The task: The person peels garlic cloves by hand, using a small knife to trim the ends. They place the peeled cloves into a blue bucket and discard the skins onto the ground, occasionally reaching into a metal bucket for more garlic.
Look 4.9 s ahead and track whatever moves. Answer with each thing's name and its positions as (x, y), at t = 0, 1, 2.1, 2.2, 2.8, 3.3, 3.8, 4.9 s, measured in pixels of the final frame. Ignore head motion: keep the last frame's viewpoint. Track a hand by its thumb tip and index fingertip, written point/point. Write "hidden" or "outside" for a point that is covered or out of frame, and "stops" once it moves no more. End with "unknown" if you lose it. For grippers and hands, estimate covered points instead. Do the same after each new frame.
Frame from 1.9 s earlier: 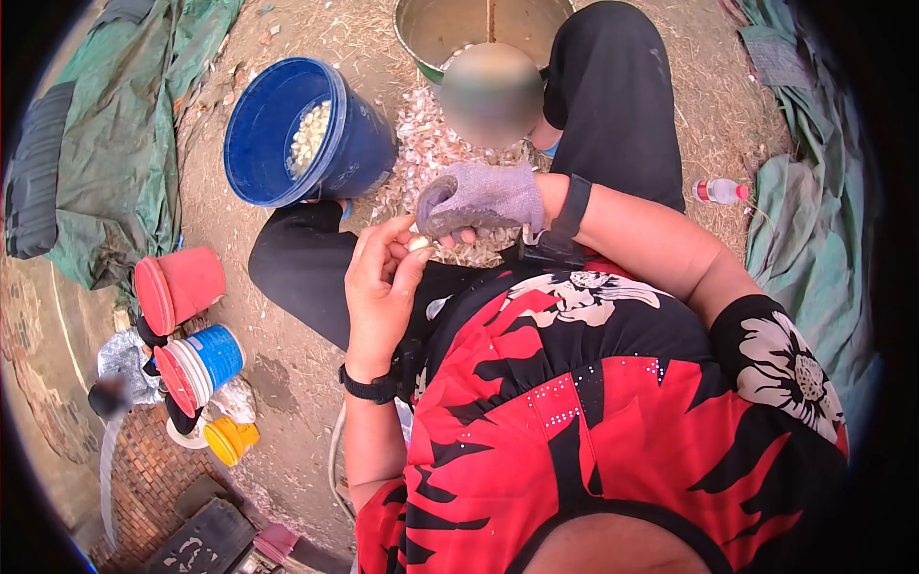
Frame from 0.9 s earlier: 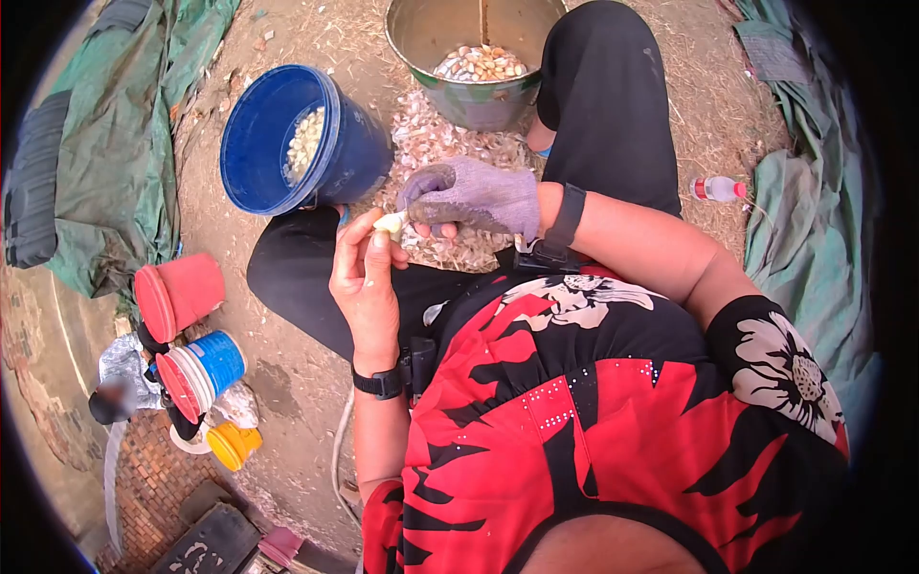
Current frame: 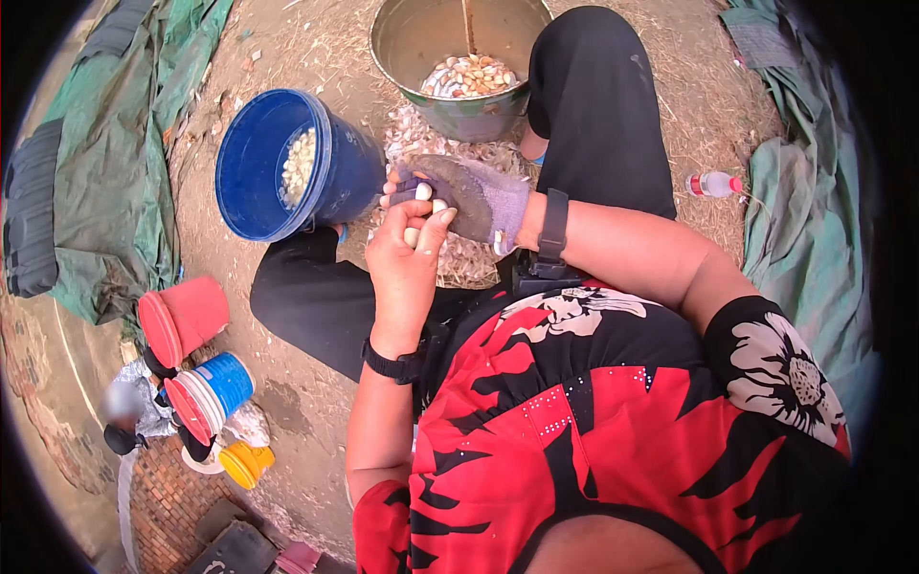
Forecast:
garlic clove: (412, 237) hidden (371, 274) (375, 271) hidden hidden hidden hidden
garlic clove: (438, 207) (399, 237) (391, 232) (391, 234) (376, 251) (401, 257) (402, 254) (396, 237)
left hand: (442, 213)/(435, 209) (390, 255)/(386, 236) (388, 240)/(379, 229) (392, 240)/(384, 227) (381, 255)/(378, 233) (404, 261)/(398, 238) (405, 260)/(396, 243) (391, 238)/(401, 219)
right hand: (424, 162)/(400, 171) (417, 221)/(413, 237) (412, 221)/(405, 230) (409, 227)/(403, 235) (408, 226)/(402, 225) (412, 249)/(406, 252) (418, 224)/(411, 240) (410, 228)/(399, 232)

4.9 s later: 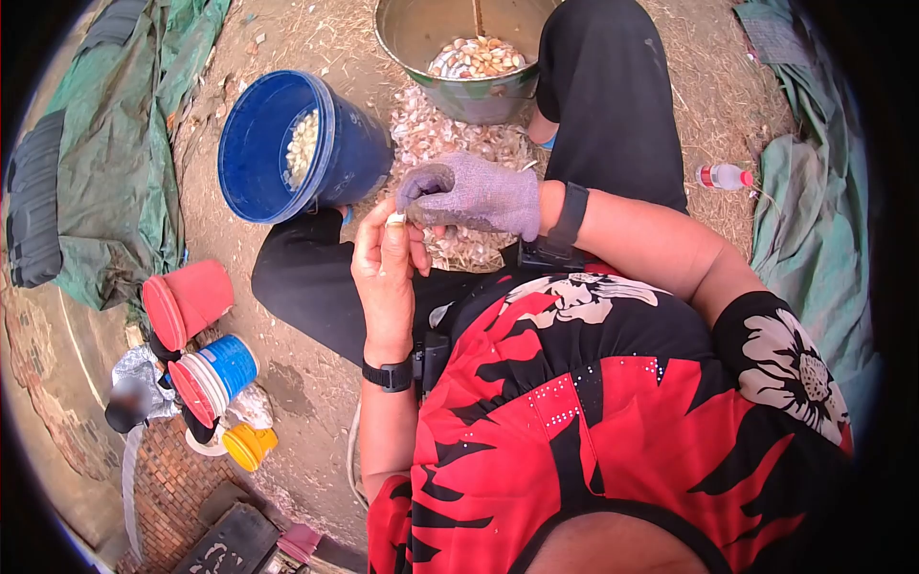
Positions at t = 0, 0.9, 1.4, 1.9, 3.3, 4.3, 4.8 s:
garlic clove: hidden (429, 174) (392, 204) (403, 213) (402, 212) (388, 216) (394, 206)
left hand: (391, 220)/(402, 201) (406, 177)/(392, 168) (395, 211)/(394, 190) (406, 222)/(396, 207) (406, 219)/(402, 195) (384, 225)/(373, 211) (380, 216)/(384, 200)
right hand: (410, 210)/(400, 214) (433, 124)/(401, 146) (412, 177)/(408, 174) (416, 199)/(407, 204) (415, 196)/(408, 209) (413, 201)/(402, 216) (413, 196)/(404, 206)

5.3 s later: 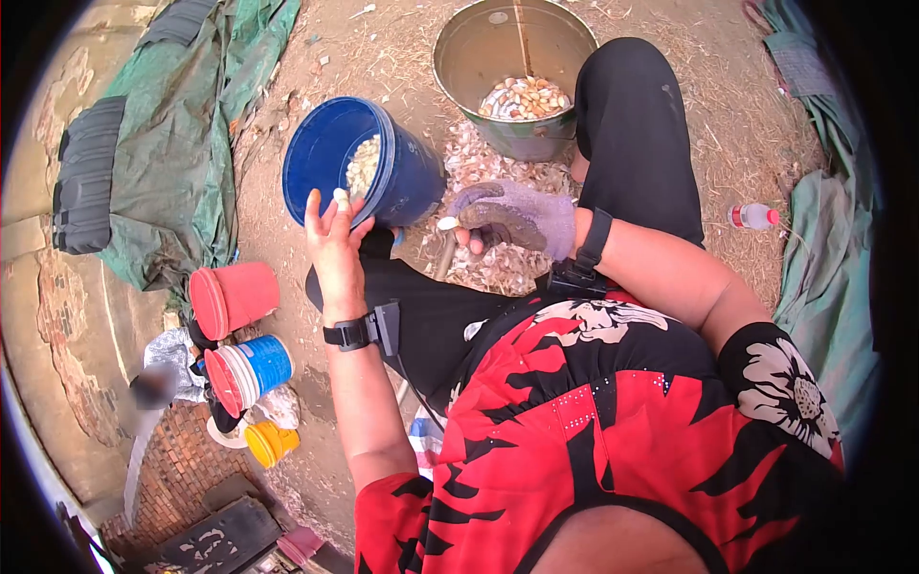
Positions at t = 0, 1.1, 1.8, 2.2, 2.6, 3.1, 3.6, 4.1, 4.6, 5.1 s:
garlic clove: (448, 222) (445, 183) hidden hidden hidden hidden hidden hidden hidden hidden
left hand: (341, 199)/(320, 192) (446, 183)/(450, 173) (421, 138)/(405, 110) (439, 169)/(442, 152) (445, 180)/(447, 162) stops
right hand: (470, 207)/(455, 226) (484, 242)/(474, 239) (439, 107)/(444, 116) (441, 118)/(445, 131) (497, 68)/(499, 74) (515, 94)/(526, 88) (489, 140)/(494, 128) (505, 137)/(513, 137) (490, 137)/(504, 137) (500, 118)/(509, 118)

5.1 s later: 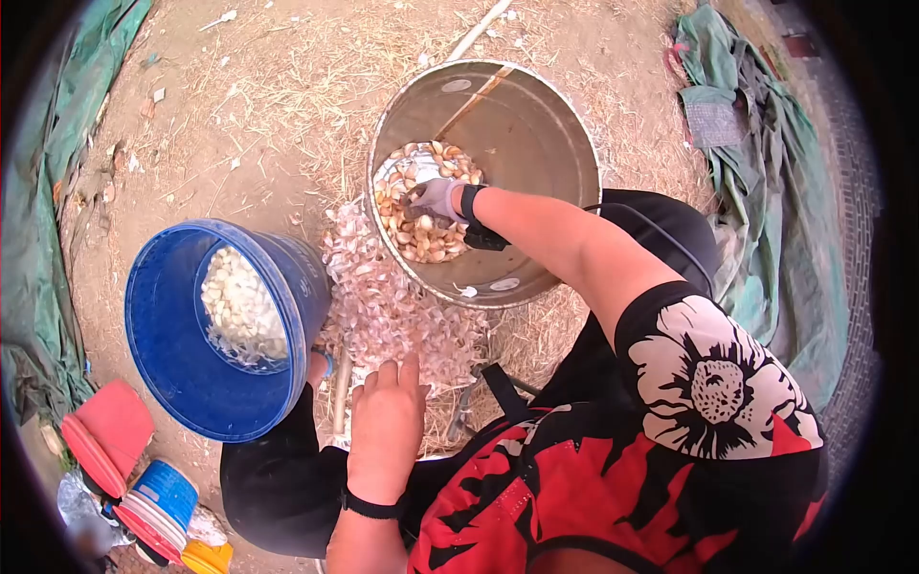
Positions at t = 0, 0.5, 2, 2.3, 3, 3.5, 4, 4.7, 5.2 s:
small knife: hidden hidden hidden hidden (465, 491) (476, 466) (471, 461) (489, 483) hidden
handful of unpeeled garlic cloves: hidden hidden (505, 437) (501, 458) (515, 470) (507, 467) (494, 455) (506, 464) (490, 453)
garlic clove: hidden hidden hidden (491, 475) (469, 508) (477, 501) (473, 495) (479, 506) (474, 499)
left hand: (419, 393)/(409, 359) (418, 395)/(413, 370) (499, 475)/(504, 460) (503, 492)/(505, 487) (476, 513)/(455, 504) (478, 501)/(476, 499) (484, 495)/(466, 489) (483, 514)/(465, 503) (478, 505)/(463, 493)
right hand: (405, 208)/(411, 202) (426, 149)/(436, 163) (504, 459)/(456, 430) (494, 484)/(465, 472) (504, 481)/(477, 487) (491, 481)/(471, 483) (479, 473)/(471, 474) (503, 496)/(483, 488) (488, 486)/(466, 477)

